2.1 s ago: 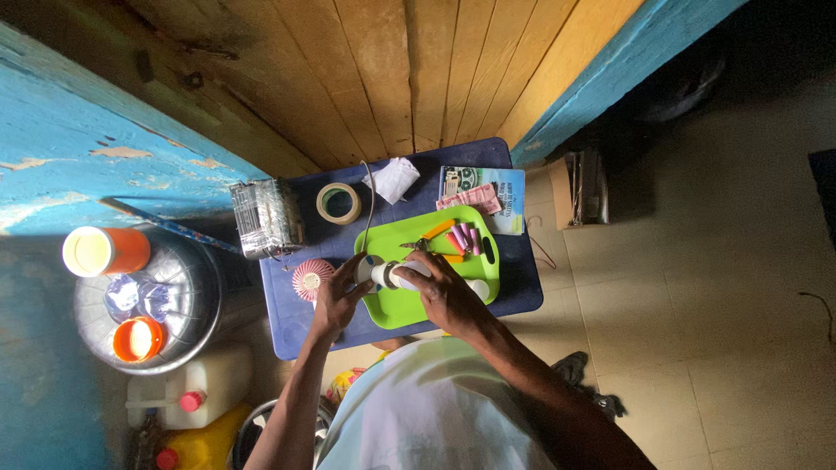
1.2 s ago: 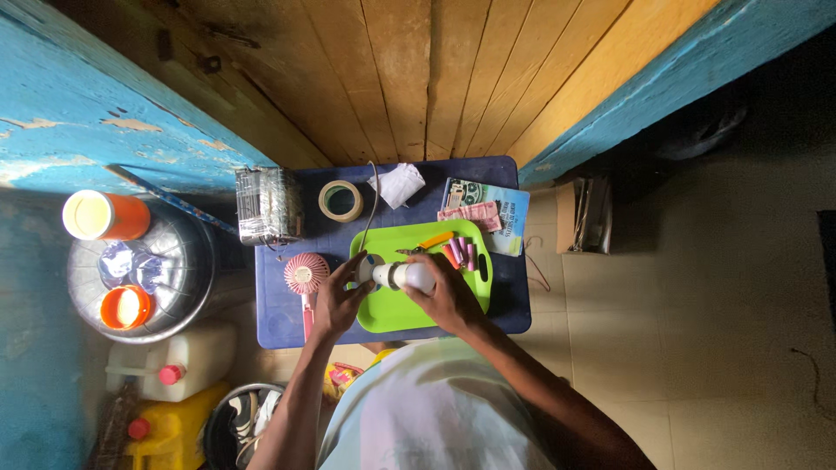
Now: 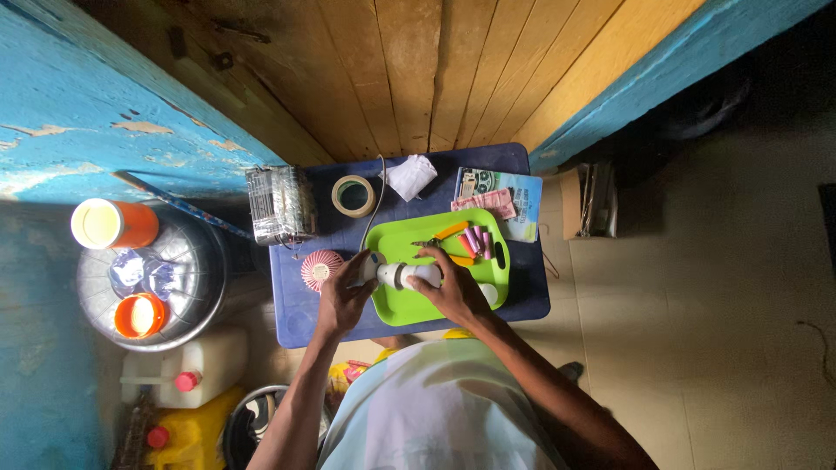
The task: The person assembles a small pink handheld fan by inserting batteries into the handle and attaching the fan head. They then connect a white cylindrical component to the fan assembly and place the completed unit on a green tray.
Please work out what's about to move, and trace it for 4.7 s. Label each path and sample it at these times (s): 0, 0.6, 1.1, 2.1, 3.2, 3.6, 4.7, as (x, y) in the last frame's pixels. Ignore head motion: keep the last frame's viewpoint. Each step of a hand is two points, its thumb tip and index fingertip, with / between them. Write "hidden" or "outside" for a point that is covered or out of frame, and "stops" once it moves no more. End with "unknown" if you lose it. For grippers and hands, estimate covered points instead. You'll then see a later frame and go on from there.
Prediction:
left hand: (376, 282)/(369, 249) (379, 281)/(373, 246) (381, 284)/(375, 247) (384, 283)/(374, 245) (389, 286)/(382, 260) stops
right hand: (409, 282)/(421, 253) (403, 288)/(417, 252) (414, 274)/(422, 260) (411, 278)/(418, 257) (409, 291)/(413, 265) (415, 295)/(416, 274) (426, 294)/(413, 292)

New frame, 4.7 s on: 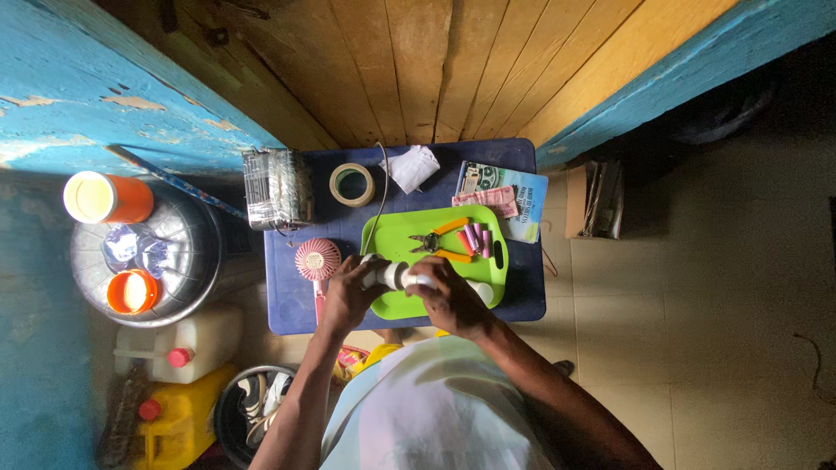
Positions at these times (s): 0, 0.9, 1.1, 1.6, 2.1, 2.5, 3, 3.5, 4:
white lamp socket with grey cable: (383, 273) (360, 283) (360, 281) (386, 272) (381, 268) (367, 258) (362, 250) (347, 258) (366, 255)
white light bulb: (418, 278) (447, 237) (428, 236) stops
white light bulb: (481, 292) (481, 292) (458, 287) (439, 285) (425, 278) (384, 276) (362, 282) (357, 289) (377, 297)
left hand: (386, 288)/(385, 260) (364, 299)/(358, 271) (365, 297)/(357, 268) (385, 284)/(382, 258) (380, 284)/(380, 256) (378, 275)/(366, 250) (373, 267)/(360, 239) (356, 273)/(347, 242) (375, 270)/(363, 241)
right hand: (423, 294)/(409, 291) (448, 249)/(454, 230) (453, 301)/(454, 277) (431, 298)/(428, 270) (407, 273)/(414, 246) (386, 261)/(397, 233) (375, 265)/(383, 224) (365, 274)/(374, 232) (387, 269)/(388, 230)

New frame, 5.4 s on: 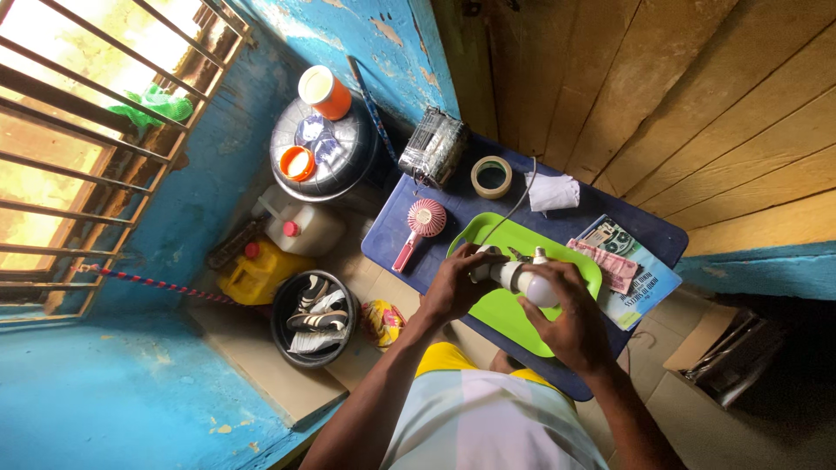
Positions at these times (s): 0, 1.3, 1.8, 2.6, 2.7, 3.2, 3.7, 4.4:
white lamp socket with grey cable: (502, 270) (488, 256) (485, 256) (484, 253) (483, 252) (476, 248) (487, 260) (493, 271)
white light bulb: (539, 287) (519, 272) (513, 270) (521, 269) (520, 267) (512, 257) (522, 275) (527, 289)
left hand: (502, 285)/(506, 258) (486, 270)/(493, 243) (483, 271)/(489, 244) (481, 270)/(490, 239) (482, 269)/(489, 239) (471, 263)/(481, 235) (479, 275)/(492, 250) (484, 282)/(499, 262)
right hand: (521, 299)/(530, 263) (501, 281)/(516, 250) (499, 286)/(514, 252) (511, 267)/(526, 263) (504, 269)/(525, 261) (492, 262)/(519, 238) (504, 279)/(523, 269) (513, 314)/(515, 289)

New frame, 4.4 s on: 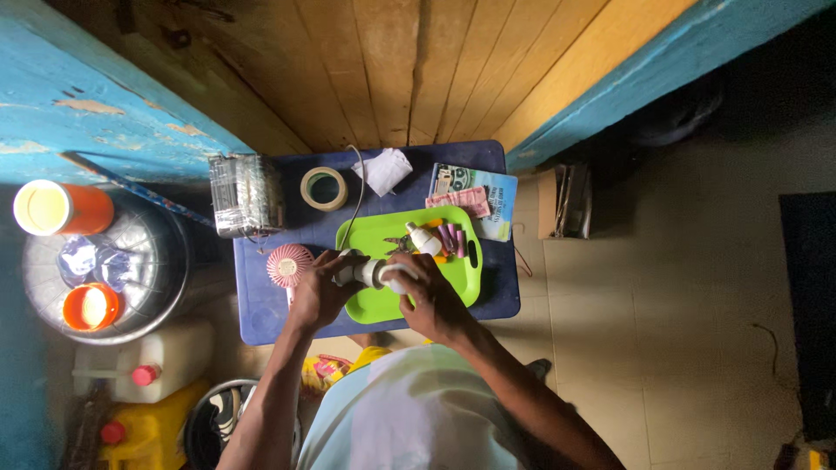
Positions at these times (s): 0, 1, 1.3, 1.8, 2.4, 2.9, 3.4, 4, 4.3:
white lamp socket with grey cable: (362, 270) (354, 280) (359, 290) (373, 306) (368, 291) (367, 286) (355, 297) (355, 292) (355, 283)
white light bulb: (397, 277) (434, 290) (443, 286) stops
left hand: (362, 285)/(362, 258) (359, 295)/(353, 268) (363, 306)/(359, 281) (373, 319)/(372, 296) (377, 301)/(361, 281) (377, 297)/(367, 272) (355, 309)/(355, 279) (363, 302)/(355, 284) (368, 294)/(355, 278)
right hand: (402, 299)/(389, 278) (433, 304)/(436, 282) (445, 292)/(448, 279) (448, 293)/(445, 268) (397, 393)/(386, 365) (375, 362)/(377, 340) (361, 365)/(364, 349) (435, 292)/(433, 287) (456, 299)/(459, 290)

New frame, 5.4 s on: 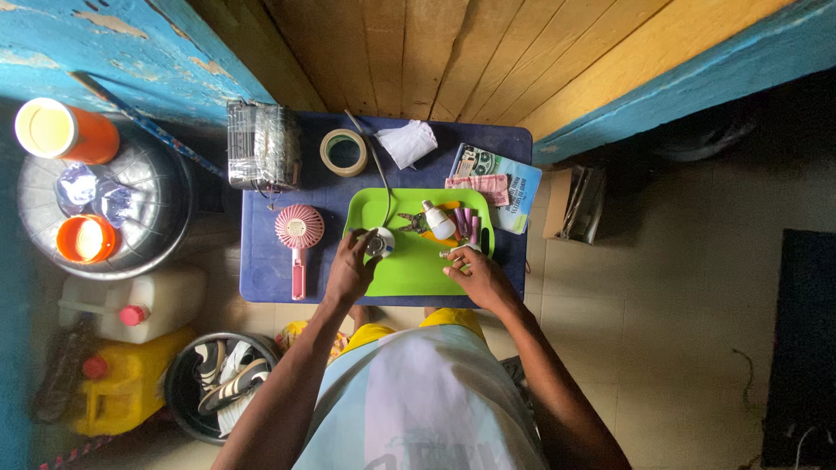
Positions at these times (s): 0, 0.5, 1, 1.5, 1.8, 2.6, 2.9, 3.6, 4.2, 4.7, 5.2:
white lamp socket with grey cable: (378, 243) (381, 229) (384, 231) (392, 227) (392, 228) (382, 228) stops
white light bulb: (456, 255) (456, 255) (471, 258) (475, 253) (467, 252) (422, 237) (401, 234) (398, 231) stops
left hand: (377, 260)/(374, 231) (381, 248)/(385, 217) (382, 256)/(377, 213) (387, 251)/(379, 223) (384, 252)/(382, 223) (383, 245)/(377, 221) stops
right hand: (447, 271)/(451, 259) (458, 281)/(464, 269) (472, 273)/(479, 262) (482, 262)/(492, 239) (474, 262)/(482, 238) (420, 251)/(424, 223) (398, 249)/(391, 220) (386, 242)/(395, 214) (388, 244)/(391, 215) (387, 250)/(397, 213) (385, 245)/(397, 219)

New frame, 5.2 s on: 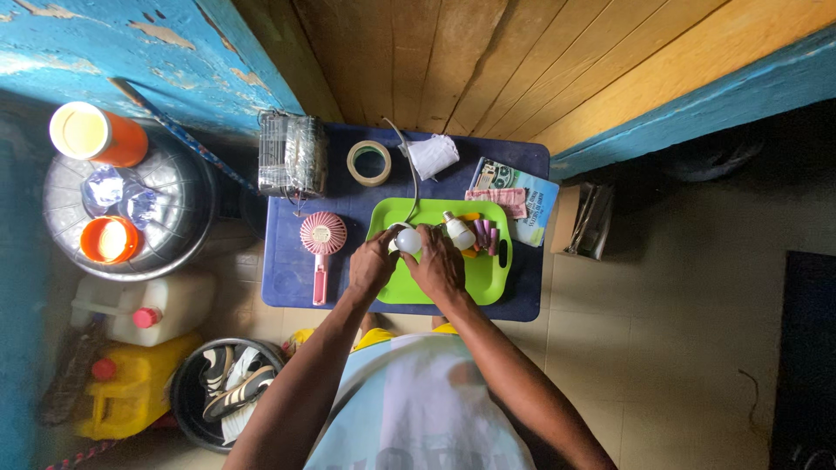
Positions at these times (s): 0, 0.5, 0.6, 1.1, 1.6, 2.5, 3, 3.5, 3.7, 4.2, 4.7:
right hand: (404, 255)/(417, 231) (407, 257)/(409, 223) (406, 256)/(410, 224) (402, 261)/(411, 226) (404, 263)/(408, 227) (405, 259)/(412, 228) (406, 262)/(410, 227) (406, 260)/(413, 228) (405, 264)/(407, 229) (405, 261)/(400, 232) (395, 249)/(421, 238)

